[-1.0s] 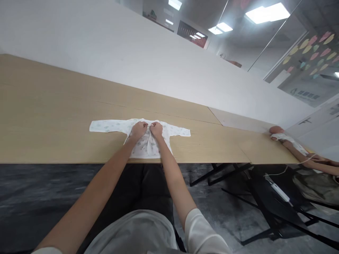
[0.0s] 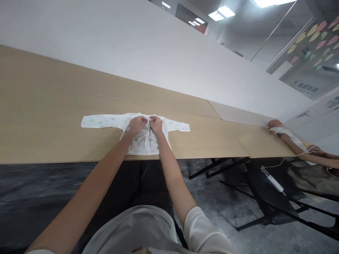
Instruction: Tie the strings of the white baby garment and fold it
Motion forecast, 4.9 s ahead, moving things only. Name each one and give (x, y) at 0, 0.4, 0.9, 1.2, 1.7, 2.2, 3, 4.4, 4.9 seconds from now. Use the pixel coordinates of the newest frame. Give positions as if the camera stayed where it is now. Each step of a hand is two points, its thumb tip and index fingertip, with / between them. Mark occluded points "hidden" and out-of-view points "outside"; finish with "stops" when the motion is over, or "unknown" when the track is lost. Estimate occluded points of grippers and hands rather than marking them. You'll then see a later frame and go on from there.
right hand: (152, 122)/(148, 118) (151, 120)/(146, 119) (151, 121)/(146, 119) (150, 121)/(146, 119) (151, 121)/(147, 119) (152, 122)/(148, 120) (146, 125)/(147, 126) (151, 125)/(148, 122) (149, 128)/(147, 123)

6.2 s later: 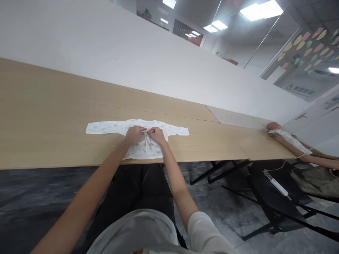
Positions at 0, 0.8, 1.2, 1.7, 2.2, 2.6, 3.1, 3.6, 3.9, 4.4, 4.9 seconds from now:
left hand: (143, 133)/(147, 132) (148, 141)/(148, 141) (148, 140)/(148, 140) (148, 139)/(147, 139) (148, 139)/(146, 139) (148, 139)/(147, 139) (147, 141)/(148, 138) (145, 141)/(149, 137) (146, 138)/(149, 136) (148, 135)/(148, 129) (147, 137)/(147, 132)
right hand: (147, 133)/(147, 134) (151, 141)/(149, 138) (150, 140)/(148, 135) (150, 140)/(146, 136) (149, 140)/(147, 136) (149, 141)/(147, 135) (149, 141)/(147, 136) (150, 140)/(148, 137) (150, 140)/(148, 138) (145, 145)/(146, 142) (147, 158)/(146, 154)

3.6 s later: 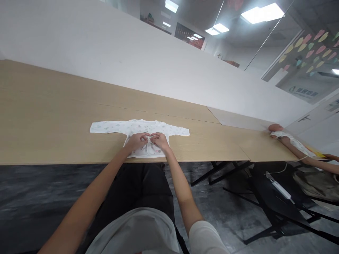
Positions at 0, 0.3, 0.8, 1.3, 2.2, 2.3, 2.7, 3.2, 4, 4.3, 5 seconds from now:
white patterned baby shirt: (147, 138) (147, 138) (148, 137) (147, 137) (146, 139) (147, 139) (147, 139) (151, 120) (148, 137) stops
left hand: (146, 141)/(150, 137) (147, 138)/(150, 136) (149, 135)/(150, 129) (148, 137)/(148, 132) (149, 139)/(149, 131) (144, 133)/(144, 127) (124, 125)/(125, 123) (116, 100)/(114, 99) (103, 144)/(109, 140) (94, 141)/(99, 136) (96, 140)/(99, 136)
right hand: (151, 140)/(150, 137) (151, 140)/(150, 138) (146, 145)/(147, 142) (148, 157)/(147, 154) (151, 152)/(148, 151) (156, 142)/(153, 142) (166, 127)/(166, 125) (180, 113)/(181, 114) (182, 146)/(179, 146) (192, 146)/(190, 143) (194, 142)/(192, 139)

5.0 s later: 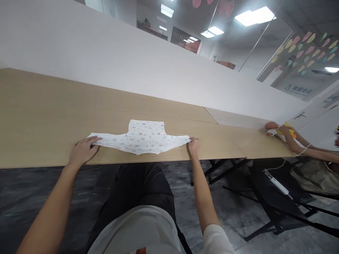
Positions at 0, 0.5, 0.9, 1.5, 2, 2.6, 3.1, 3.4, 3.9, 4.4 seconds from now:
right hand: (192, 142)/(190, 139) (191, 142)/(189, 138) (191, 142)/(189, 138) (192, 140)/(189, 138) (190, 138)/(189, 139) (191, 138)/(189, 138) (150, 131)/(147, 129) (140, 142)/(136, 140) (141, 143)/(138, 142) (140, 143)/(138, 142)

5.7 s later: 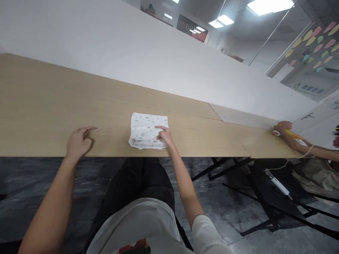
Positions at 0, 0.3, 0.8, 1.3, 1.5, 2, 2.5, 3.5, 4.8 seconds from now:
left hand: (91, 139)/(95, 129) (104, 136)/(104, 131) (132, 142)/(135, 141) (133, 141)/(132, 141) (135, 142)/(138, 138) (137, 142)/(138, 139) (136, 142)/(134, 142) (131, 139)/(133, 137) (136, 123)/(132, 117)
right hand: (161, 133)/(155, 127) (158, 132)/(155, 131) (162, 137)/(160, 137) (160, 138)/(159, 135) (160, 138)/(158, 136) (160, 136)/(159, 133) (158, 135)/(157, 138) (171, 136)/(167, 136) (170, 125)/(171, 121)

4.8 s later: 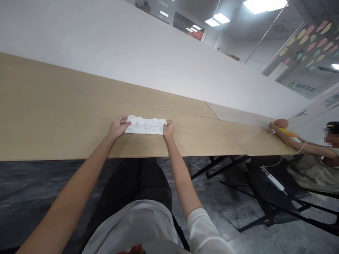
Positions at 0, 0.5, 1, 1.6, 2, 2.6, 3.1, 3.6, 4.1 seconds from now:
left hand: (131, 123)/(127, 117) (130, 125)/(125, 115) (127, 124)/(127, 118) (127, 125)/(128, 119) (126, 124)/(129, 122) (129, 125)/(132, 122) (139, 132)/(139, 127) (132, 124)/(133, 122) unknown
right hand: (166, 125)/(167, 120) (167, 125)/(169, 120) (165, 126)/(167, 120) (164, 126)/(163, 124) (164, 127)/(163, 126) (163, 127)/(162, 125) (153, 128)/(154, 128) (160, 124)/(158, 124) (162, 122)/(161, 121)

